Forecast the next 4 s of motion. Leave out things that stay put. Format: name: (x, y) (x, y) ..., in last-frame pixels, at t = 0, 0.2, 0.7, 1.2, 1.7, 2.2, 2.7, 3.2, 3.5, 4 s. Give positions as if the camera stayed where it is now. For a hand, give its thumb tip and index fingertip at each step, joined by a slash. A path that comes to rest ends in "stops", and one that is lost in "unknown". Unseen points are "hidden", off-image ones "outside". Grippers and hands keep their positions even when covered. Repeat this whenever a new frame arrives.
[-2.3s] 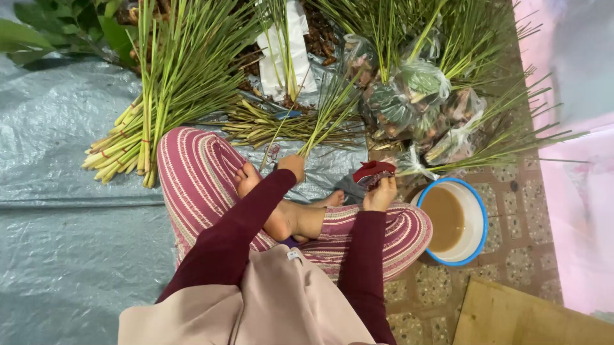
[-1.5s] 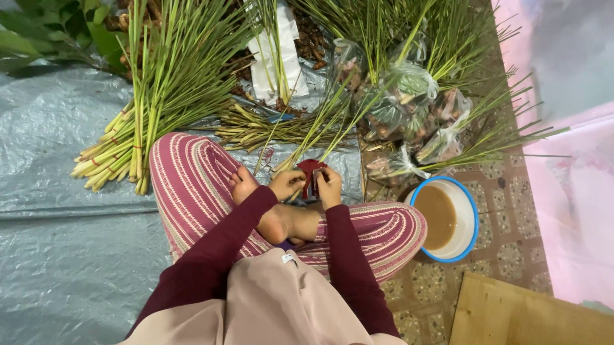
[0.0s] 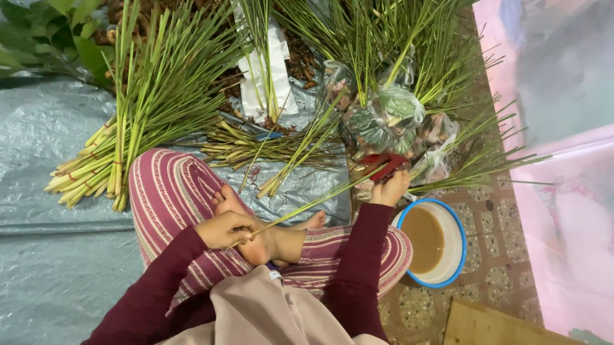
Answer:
dark red cloth: (383, 166) (386, 167) (324, 178) (341, 177) (364, 177) (382, 177) (328, 174) (312, 183) (311, 183) (336, 178)
lemongrass stalk: (331, 195) (316, 163) (350, 144) (347, 169) (339, 186) (331, 196) (336, 135) (342, 145) (341, 147) (338, 162)
left hand: (251, 237)/(253, 241) (256, 218)/(262, 217) (299, 202)/(300, 201) (289, 214)/(292, 215) (268, 226)/(273, 226) (252, 234)/(255, 236) (275, 202)/(272, 197) (290, 206)/(284, 201) (289, 205)/(286, 201) (280, 215)/(275, 210)
right hand: (398, 161)/(399, 161) (400, 162)/(396, 161) (325, 173)/(322, 174) (344, 172)/(347, 171) (377, 167)/(375, 168) (395, 172)/(390, 171) (336, 167)/(337, 164) (310, 178)/(313, 176) (315, 176)/(316, 176) (345, 173)/(345, 171)

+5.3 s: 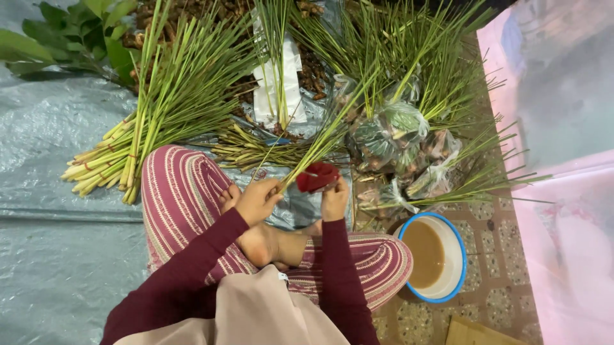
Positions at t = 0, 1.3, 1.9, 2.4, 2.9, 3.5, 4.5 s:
dark red cloth: (318, 177) (307, 191) (282, 205) (283, 214) (287, 204) (282, 207) (278, 216)
lemongrass stalk: (326, 132) (322, 157) (285, 118) (286, 115) (279, 110) (315, 125) (278, 114)
left hand: (283, 197)/(280, 193) (295, 191)/(292, 184) (285, 136)/(290, 148) (285, 122)/(291, 136) (274, 104)/(282, 120) (308, 136)/(311, 151) (278, 126)/(284, 138)
right hand: (331, 172)/(322, 175) (312, 187)/(308, 191) (286, 208)/(280, 207) (294, 211)/(284, 215) (300, 208)/(289, 211) (293, 205)/(286, 213) (283, 208)/(276, 210)

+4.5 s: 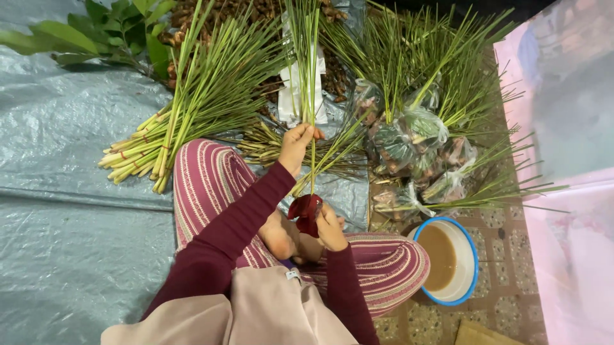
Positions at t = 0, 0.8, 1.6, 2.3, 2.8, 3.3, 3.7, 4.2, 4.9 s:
dark red cloth: (306, 212) (314, 201) (302, 220) (311, 205) (316, 204) (316, 207) (317, 199) (325, 194) (380, 189)
lemongrass stalk: (313, 115) (331, 146) (308, 117) (365, 140) (337, 134) (294, 87) (296, 65) (303, 74) (303, 74)
left hand: (312, 126)/(317, 138) (329, 157)/(330, 168) (309, 122)/(313, 134) (343, 166)/(340, 177) (329, 150)/(337, 150) (304, 124)/(307, 126) (305, 100)/(303, 99) (305, 117)/(303, 111) (298, 184)/(295, 181)
right hand: (311, 204)/(304, 206) (324, 191)/(315, 199) (312, 216)/(305, 214) (325, 196)/(318, 201) (329, 196)/(320, 205) (317, 203)/(315, 205) (317, 198)/(317, 200) (339, 197)/(334, 199) (387, 184)/(388, 181)

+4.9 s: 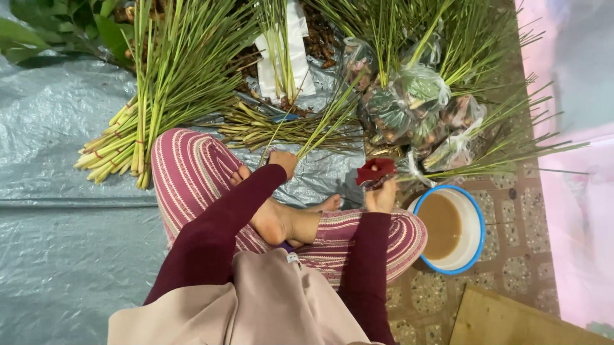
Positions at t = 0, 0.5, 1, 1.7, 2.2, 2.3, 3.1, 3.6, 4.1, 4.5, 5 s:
dark red cloth: (375, 172) (359, 175) (330, 177) (351, 166) (354, 153) (351, 156) (355, 163) (382, 160) (397, 159) (404, 164) (344, 170)
lemongrass stalk: (324, 125) (321, 114) (367, 130) (376, 148) (371, 143) (370, 142) (368, 152) (361, 178) (354, 187) (335, 140) (361, 152)
left hand: (291, 168)/(288, 165) (295, 165)/(298, 157) (322, 184)/(325, 174) (318, 212)/(320, 205) (306, 193)/(311, 202) (312, 195)/(315, 200) (307, 211)/(308, 210) (282, 233)/(284, 231) (272, 236)/(274, 234) (276, 208)/(280, 217) (305, 205)/(307, 216)
right hand: (382, 166)/(384, 162) (366, 171)/(368, 166) (328, 177)/(329, 172) (365, 161)/(360, 163) (366, 149)/(361, 149) (360, 152)/(357, 151) (369, 152)/(366, 155) (394, 152)/(393, 156) (410, 154)/(409, 155) (408, 159)/(412, 161) (354, 159)/(351, 158)

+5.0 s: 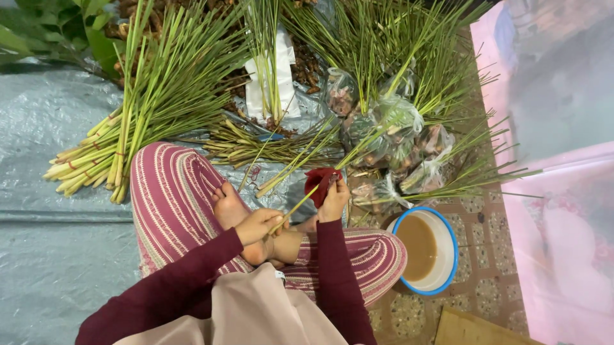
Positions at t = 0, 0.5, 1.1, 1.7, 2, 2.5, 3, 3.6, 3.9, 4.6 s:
dark red cloth: (321, 183) (343, 181) (366, 181) (371, 180) (309, 189) (333, 186) (384, 182) (417, 181) (362, 189) (334, 190)
lemongrass stalk: (338, 167) (338, 185) (329, 203) (309, 161) (335, 157) (350, 175) (353, 198) (345, 195) (351, 165) (359, 176)
left hand: (282, 218)/(285, 228) (275, 230)/(279, 241) (247, 246)/(249, 259) (236, 223)/(239, 238) (276, 209)/(279, 221) (284, 225)/(287, 236) (258, 246)/(259, 257) (241, 243)/(242, 257) (265, 222)/(268, 234) (279, 227)/(278, 226)
right hand: (332, 173)/(328, 172) (357, 175)/(354, 178) (378, 173)/(377, 174) (380, 175)/(383, 172) (324, 186)/(317, 183) (350, 183)/(343, 184) (403, 177)/(397, 179) (433, 181)/(431, 178) (376, 186)/(372, 180) (340, 188)/(336, 180)

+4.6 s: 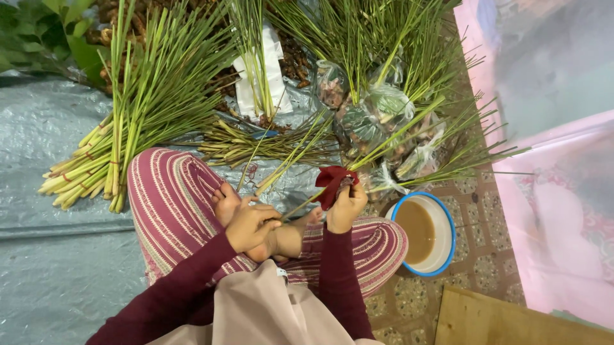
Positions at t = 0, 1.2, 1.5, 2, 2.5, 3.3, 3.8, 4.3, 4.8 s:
dark red cloth: (334, 182) (419, 164) (401, 171) (334, 182) (337, 179) (380, 165) (414, 163) (345, 179) (336, 173)
lemongrass stalk: (357, 166) (357, 189) (332, 168) (355, 164) (357, 164) (361, 179) (357, 190) (337, 129) (363, 151)
left hand: (282, 222)/(281, 221) (249, 235)/(249, 232) (249, 219)/(248, 215) (279, 218)/(278, 217) (280, 225)/(281, 223) (265, 234)/(268, 232) (255, 235)/(256, 234) (275, 203)/(274, 201) (289, 211)/(286, 214)
right hand: (339, 179)/(335, 172) (440, 157)/(436, 156) (417, 162)/(413, 159) (338, 179)/(340, 174) (342, 179)/(341, 171) (390, 159)/(386, 160) (437, 161)/(430, 163) (360, 178)/(357, 177) (345, 166)/(337, 165)

